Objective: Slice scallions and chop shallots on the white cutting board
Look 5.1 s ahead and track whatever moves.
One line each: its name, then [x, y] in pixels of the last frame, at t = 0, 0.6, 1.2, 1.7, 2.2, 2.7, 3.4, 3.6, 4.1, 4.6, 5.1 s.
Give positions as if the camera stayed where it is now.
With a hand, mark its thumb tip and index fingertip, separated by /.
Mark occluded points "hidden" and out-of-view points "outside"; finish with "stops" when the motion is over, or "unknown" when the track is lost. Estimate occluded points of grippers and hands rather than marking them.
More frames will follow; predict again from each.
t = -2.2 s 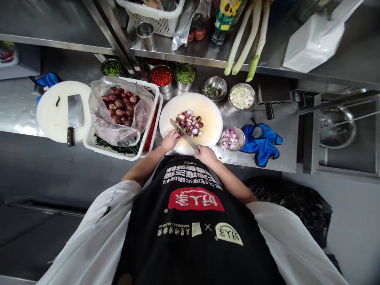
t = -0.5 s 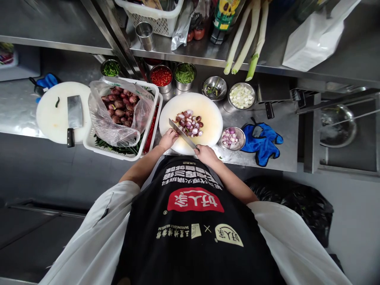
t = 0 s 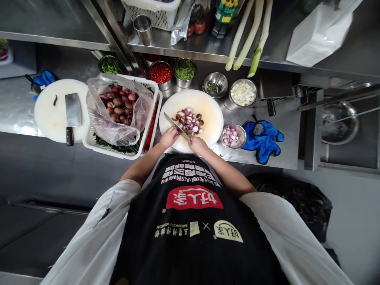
kitchen knife with steel blade: [179, 129] [184, 134] [187, 133] [188, 135] [189, 132] [190, 133] [179, 130] [181, 131] [189, 132] stops
purple shallot: hidden hidden hidden hidden [155, 117] [178, 132] stops
left hand: [177, 136]/[179, 134] [177, 136]/[179, 135] [175, 137]/[178, 135] [134, 101]/[135, 98] [159, 117]/[160, 112] [179, 136]/[179, 132] [177, 136]/[178, 135] [176, 135]/[176, 133] [177, 134]/[179, 130] stops
right hand: [189, 142]/[190, 143] [197, 148]/[197, 149] [197, 146]/[198, 147] [199, 146]/[200, 149] [200, 143]/[201, 146] [198, 145]/[199, 147] [189, 143]/[190, 145] [190, 144]/[191, 145] [198, 146]/[199, 148] [195, 147]/[196, 149] [198, 147]/[199, 150]

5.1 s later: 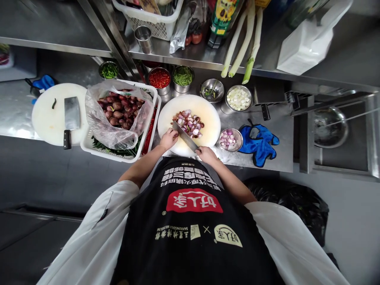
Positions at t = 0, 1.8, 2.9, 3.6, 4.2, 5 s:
kitchen knife with steel blade: [186, 138] [187, 139] [183, 136] [177, 134] [186, 136] [182, 136]
left hand: [176, 138]/[178, 135] [144, 104]/[143, 102] [176, 141]/[177, 139] stops
right hand: [196, 151]/[197, 153] [197, 149]/[199, 151] [193, 150]/[194, 151] [188, 147]/[189, 148] [196, 149]/[198, 152] [193, 149]/[194, 151]

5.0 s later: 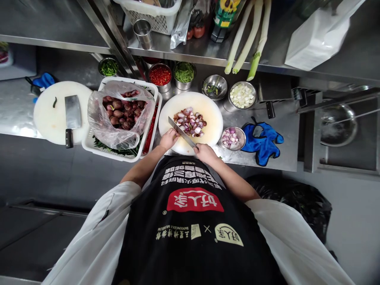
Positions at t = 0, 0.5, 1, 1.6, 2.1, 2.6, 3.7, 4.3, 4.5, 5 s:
purple shallot: hidden hidden hidden hidden hidden [135, 106] [177, 136] [174, 135] [177, 135] [175, 137]
left hand: [177, 137]/[178, 136] [177, 138]/[177, 136] [177, 139]/[179, 137] [169, 133]/[171, 133] [147, 103]/[146, 103] [146, 114]/[142, 106] [178, 139]/[179, 137] [176, 139]/[178, 134] [177, 137]/[178, 134] [176, 139]/[176, 138]
right hand: [194, 149]/[195, 151] [189, 143]/[190, 145] [197, 149]/[198, 150] [197, 149]/[198, 150] [198, 150]/[199, 151] [197, 149]/[199, 151] [190, 148]/[191, 149] [196, 149]/[197, 151] [195, 149]/[197, 152] [192, 150]/[194, 151]

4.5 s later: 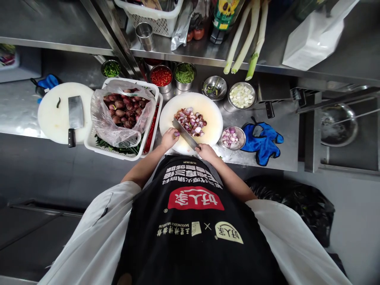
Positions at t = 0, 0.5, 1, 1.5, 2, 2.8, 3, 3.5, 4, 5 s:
purple shallot: hidden hidden hidden hidden hidden hidden [129, 112] [179, 135] stops
left hand: [177, 137]/[178, 133] [176, 138]/[177, 137] [174, 139]/[175, 137] [177, 139]/[178, 139] [176, 139]/[178, 139] [124, 114]/[117, 112] [135, 118]/[132, 111] [180, 137]/[180, 135] [179, 137]/[180, 137] [178, 139]/[178, 137]

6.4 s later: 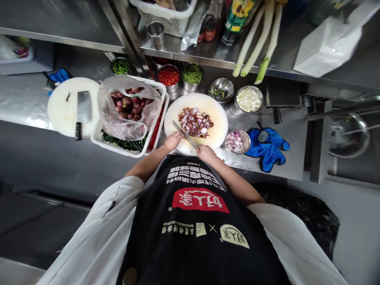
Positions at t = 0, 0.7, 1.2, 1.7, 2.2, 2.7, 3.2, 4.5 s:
left hand: [182, 138]/[184, 139] [124, 110]/[118, 109] [118, 105]/[113, 102] [178, 136]/[181, 134] stops

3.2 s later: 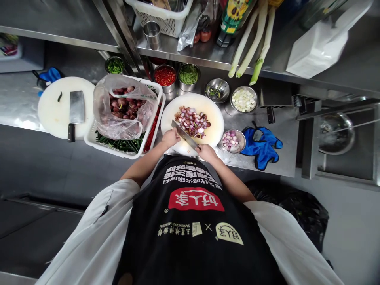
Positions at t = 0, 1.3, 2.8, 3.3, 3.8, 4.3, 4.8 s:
purple shallot: hidden hidden hidden [134, 104] [179, 135] stops

